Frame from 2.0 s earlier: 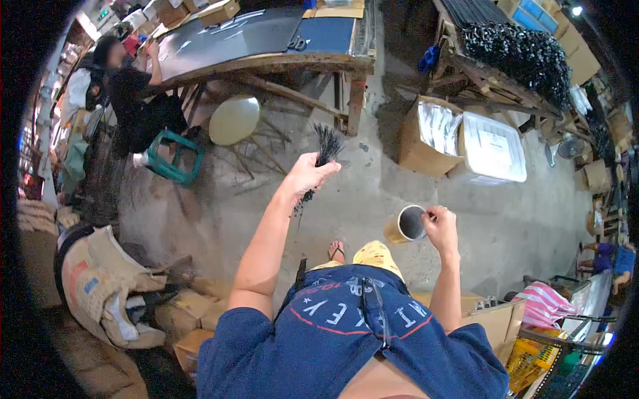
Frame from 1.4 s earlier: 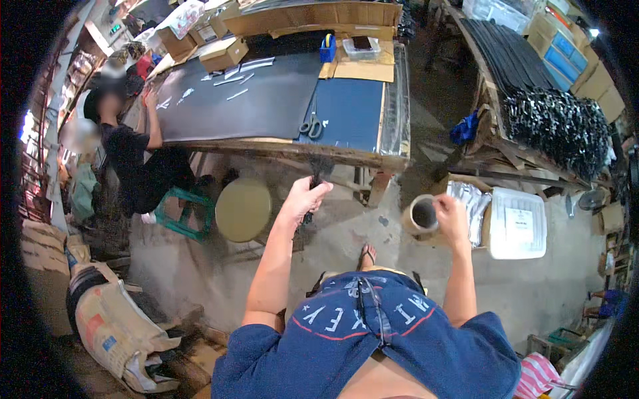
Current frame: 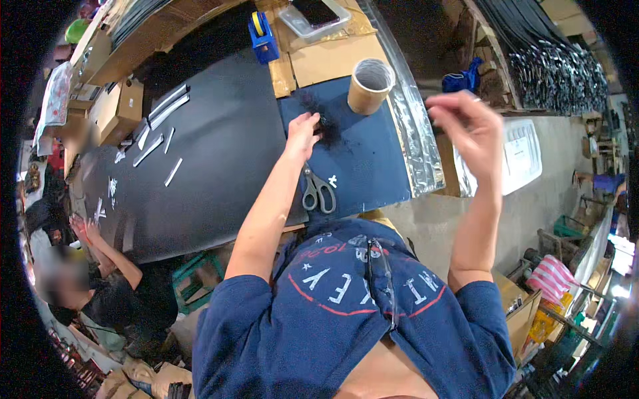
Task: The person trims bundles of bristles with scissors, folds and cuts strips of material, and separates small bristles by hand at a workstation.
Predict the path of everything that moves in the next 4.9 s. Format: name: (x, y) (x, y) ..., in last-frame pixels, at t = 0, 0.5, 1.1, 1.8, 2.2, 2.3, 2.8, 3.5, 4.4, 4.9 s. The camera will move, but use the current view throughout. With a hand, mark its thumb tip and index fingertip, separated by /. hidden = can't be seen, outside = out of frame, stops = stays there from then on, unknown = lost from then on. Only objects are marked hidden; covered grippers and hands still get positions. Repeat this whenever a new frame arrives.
black-framed eyeglasses: hidden hidden hidden (366, 301) (456, 334) (481, 298) (414, 155) (379, 153) (464, 304) (379, 340)
left hand: (320, 113)/(317, 113) (314, 124)/(310, 118) (301, 133)/(301, 128) (330, 130)/(320, 133) (325, 132)/(322, 132) (320, 133)/(315, 130) (320, 139)/(322, 133) (364, 175)/(360, 169) (262, 345)/(305, 348) (298, 319)/(313, 317)
right hand: (432, 110)/(430, 101) (338, 147)/(353, 121) (363, 211)/(347, 185) (385, 318)/(366, 314) (508, 344)/(496, 349) (529, 316)/(540, 293) (424, 171)/(430, 150) (376, 172)/(381, 146) (468, 334)/(474, 319) (389, 372)/(371, 361)

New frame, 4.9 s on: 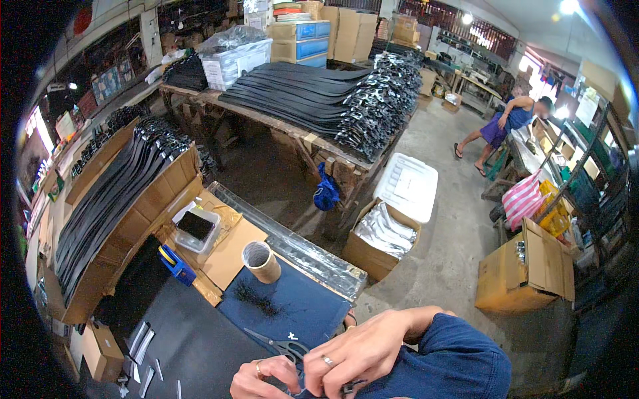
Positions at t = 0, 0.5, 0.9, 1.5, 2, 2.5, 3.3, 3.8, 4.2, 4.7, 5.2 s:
black-framed eyeglasses: (334, 389) (340, 398) outside outside outside outside outside (357, 378) (368, 381) (420, 387) hidden
left hand: outside (276, 396)/(273, 381) (278, 368)/(273, 355) (271, 345)/(272, 342) (302, 354)/(303, 350) (318, 356)/(320, 352) (337, 364)/(338, 357) (334, 350)/(334, 350) (347, 361)/(344, 357) (362, 352)/(359, 353) (355, 366)/(352, 364)
right hand: outside outside outside (370, 394)/outside (363, 395)/outside (355, 394)/outside (355, 397)/outside (370, 379)/(349, 379) (376, 375)/(361, 377) (426, 377)/(417, 382) (419, 342)/(409, 340)

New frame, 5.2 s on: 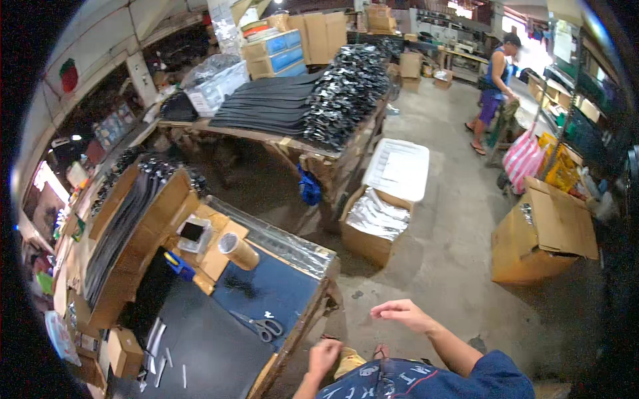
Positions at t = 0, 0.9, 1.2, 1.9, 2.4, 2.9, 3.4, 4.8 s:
black-framed eyeglasses: hidden hidden hidden hidden hidden hidden outside (341, 374)
left hand: (336, 346)/(335, 344) (228, 358)/(217, 356) (229, 356)/(220, 355) (227, 363)/(215, 361) (233, 359)/(219, 357) (237, 355)/(230, 352) (239, 353)/(234, 347) (333, 379)/(335, 376)
right hand: (389, 318)/(379, 316) (389, 365)/(389, 363) (338, 381)/(339, 380) (329, 395)/(337, 394) (355, 335)/(355, 334) (309, 394)/(288, 384) outside (348, 378)/(345, 361)

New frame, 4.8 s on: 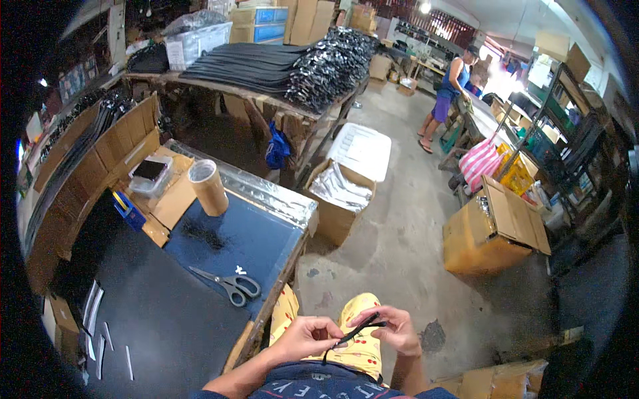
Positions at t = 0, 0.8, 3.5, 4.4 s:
black-framed eyeglasses: (354, 332) (321, 299) hidden hidden
left hand: (342, 342)/(343, 339) (290, 308)/(289, 298) (130, 387)/(117, 362) (176, 297)/(175, 293)
right hand: (369, 334)/(361, 312) (357, 297)/(359, 286) (500, 327)/(503, 303) (252, 267)/(255, 240)

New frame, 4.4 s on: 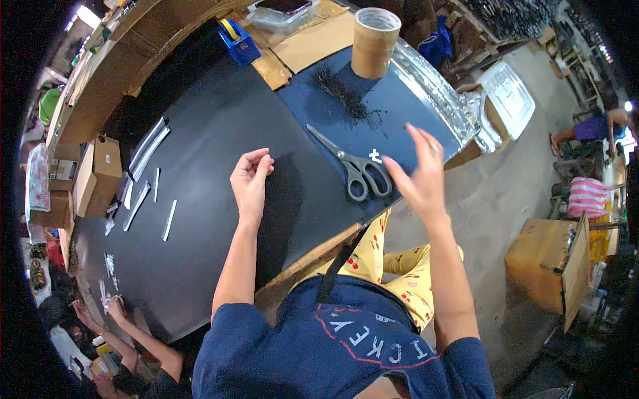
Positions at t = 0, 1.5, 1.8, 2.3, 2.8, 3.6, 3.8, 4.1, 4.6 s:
left hand: (269, 158)/(269, 151) (255, 179)/(257, 172) (253, 180)/(255, 173) (255, 179)/(257, 172) (264, 178)/(265, 171) (267, 177)/(269, 170) (236, 194)/(229, 182) (167, 225)/(158, 222) (184, 226)/(173, 219)
right hand: (392, 161)/(413, 132) (401, 109)/(397, 90) (344, 146)/(320, 124) (400, 195)/(381, 167) (366, 176)/(364, 144) (394, 138)/(397, 128) (345, 141)/(340, 135) (258, 175)/(252, 165) (189, 205)/(184, 194)

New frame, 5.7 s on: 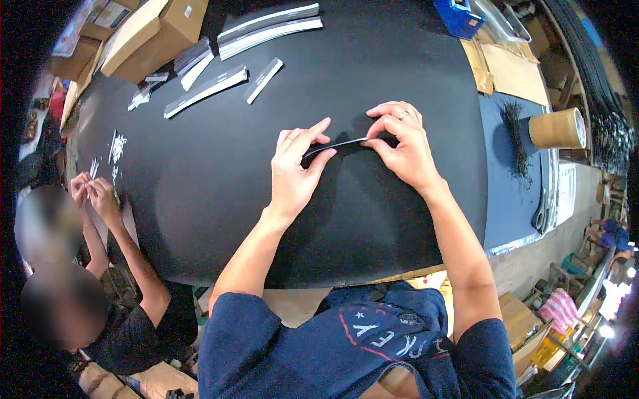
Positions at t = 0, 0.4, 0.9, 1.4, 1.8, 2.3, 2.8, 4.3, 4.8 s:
short grey and white strip: (264, 80) (264, 80) (264, 80) (264, 80) (264, 80) (264, 80) (271, 76) (342, 142) (340, 141)
left hand: (330, 153)/(330, 123) (325, 154)/(326, 139) (326, 155)/(327, 142) (326, 155)/(327, 143) (325, 155)/(326, 141) (326, 153)/(326, 145) (329, 152)/(327, 146) (327, 147)/(328, 139) (327, 147)/(328, 140)
right hand: (373, 141)/(378, 137) (369, 142)/(369, 115) (371, 154)/(391, 104) (370, 142)/(375, 108) (371, 133)/(367, 131) (306, 80)/(297, 61) (285, 68)/(287, 58) (365, 148)/(365, 143) (362, 144)/(364, 137)

